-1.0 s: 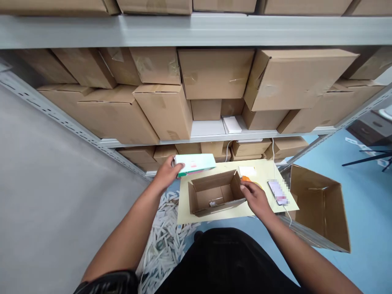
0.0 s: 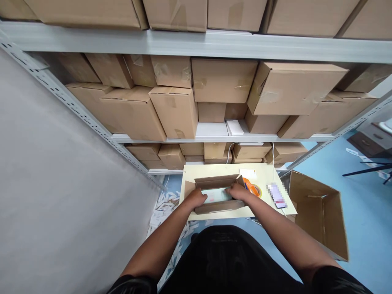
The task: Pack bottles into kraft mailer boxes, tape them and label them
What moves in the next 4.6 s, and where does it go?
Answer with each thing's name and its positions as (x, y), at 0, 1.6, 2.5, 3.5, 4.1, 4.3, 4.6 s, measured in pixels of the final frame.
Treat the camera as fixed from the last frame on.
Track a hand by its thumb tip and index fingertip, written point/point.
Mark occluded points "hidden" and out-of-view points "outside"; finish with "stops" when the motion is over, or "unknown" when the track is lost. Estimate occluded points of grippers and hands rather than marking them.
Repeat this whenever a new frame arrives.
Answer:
kraft mailer box: (219, 194) (203, 215) outside outside outside outside (211, 253)
green and white bottle carton: (217, 196) (196, 230) outside outside outside outside (203, 257)
left hand: (206, 197)/(204, 194) (181, 275)/(193, 270) unknown
right hand: (226, 190)/(229, 189) (223, 203)/(219, 192) outside outside outside outside/(206, 293) (239, 238)/(239, 237)

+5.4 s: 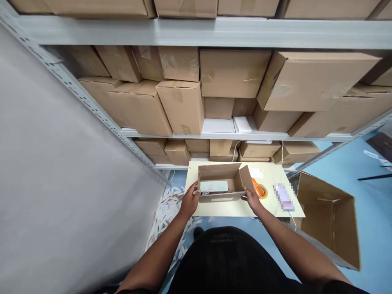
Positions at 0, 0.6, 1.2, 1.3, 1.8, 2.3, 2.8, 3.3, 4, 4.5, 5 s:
orange and blue tape dispenser: (259, 189) (259, 189) (259, 189) (259, 189) (259, 189) (259, 189) (255, 188) (252, 170) (214, 176) (212, 175) (216, 179)
left hand: (199, 190)/(199, 181) (196, 187)/(204, 184) (202, 164)/(203, 160) (208, 167)/(209, 162) (212, 183)/(214, 176) (211, 190)/(214, 181) (211, 189)/(215, 181) (211, 190)/(215, 182) (201, 171)/(205, 175) (204, 170)/(205, 176) (193, 181)/(195, 186)

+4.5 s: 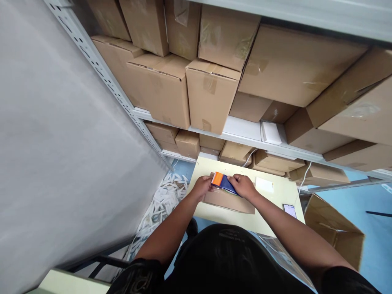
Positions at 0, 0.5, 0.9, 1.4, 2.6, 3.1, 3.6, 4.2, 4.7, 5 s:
kraft mailer box: (229, 198) (229, 198) (231, 194) (233, 195) (237, 191) (236, 191) (235, 190) (234, 186) (238, 183) (238, 183)
orange and blue tape dispenser: (224, 183) (227, 188) (227, 186) (228, 187) (268, 198) (261, 202) (266, 201) (266, 201) (266, 200) (283, 214)
left hand: (217, 176)/(216, 182) (200, 182)/(202, 188) (204, 184)/(204, 175) (209, 185)/(208, 181) (221, 199)/(217, 180) (214, 189)/(209, 176) (215, 182)/(214, 180) (212, 200)/(209, 187) (223, 201)/(223, 200) (271, 197)/(267, 197)
right hand: (228, 176)/(233, 186) (230, 181)/(236, 188) (229, 180)/(235, 186) (228, 180)/(235, 186) (266, 192)/(272, 198) (265, 203)/(265, 207) (258, 194)/(253, 199) (250, 208)/(251, 199) (261, 206)/(260, 204) (276, 224)/(273, 222)

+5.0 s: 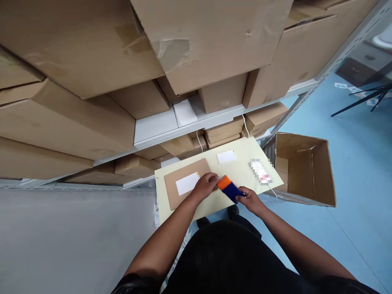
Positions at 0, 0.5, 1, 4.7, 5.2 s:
kraft mailer box: (187, 184) (187, 184) (187, 184) (176, 196) (183, 185)
orange and blue tape dispenser: (230, 189) (237, 186) (229, 203) (210, 180) (224, 220)
left hand: (218, 178)/(218, 178) (225, 174)/(224, 179) (222, 175)/(220, 170) (184, 233)/(187, 205) (203, 210)/(195, 188)
right hand: (237, 196)/(235, 195) (235, 188)/(239, 196) (230, 191)/(225, 202) (210, 170)/(209, 177) (227, 206)/(223, 215)

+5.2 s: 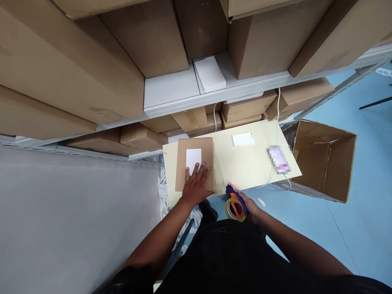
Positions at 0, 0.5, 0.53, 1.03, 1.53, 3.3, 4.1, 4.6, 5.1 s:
kraft mailer box: (195, 164) (195, 166) (194, 167) (188, 168) (192, 173) hidden (196, 172) stops
orange and blue tape dispenser: (236, 204) (227, 189) (227, 188) (225, 168) (224, 187) hidden (232, 205) (244, 220) (244, 174)
left hand: (215, 192)/(208, 168) (219, 191)/(209, 166) (216, 195)/(210, 168) (209, 187)/(205, 162) (220, 177)/(204, 159) unknown

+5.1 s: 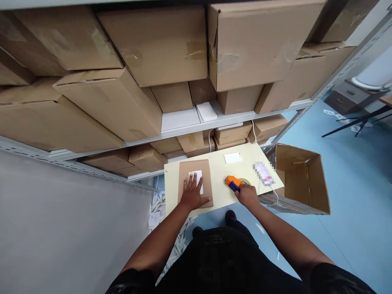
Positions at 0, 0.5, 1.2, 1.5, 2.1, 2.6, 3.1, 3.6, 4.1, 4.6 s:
orange and blue tape dispenser: (236, 185) (237, 179) (240, 180) (240, 180) (240, 180) (240, 180) (240, 180) (240, 180) (236, 179) (204, 133)
left hand: (209, 199)/(202, 177) (198, 176)/(196, 169) (178, 200)/(177, 199) (174, 188)/(179, 193) (180, 191)/(177, 187) (180, 195)/(178, 185) (180, 194)/(178, 184) (179, 194)/(177, 184) (179, 196)/(178, 188) unknown
right hand: (237, 191)/(240, 190) (233, 189)/(233, 187) (215, 164)/(215, 172) (211, 160)/(212, 167) (220, 175)/(224, 179) (219, 178)/(222, 178) (219, 178)/(221, 178) (219, 177)/(221, 178) (242, 188)/(240, 187) (210, 143)/(211, 140)

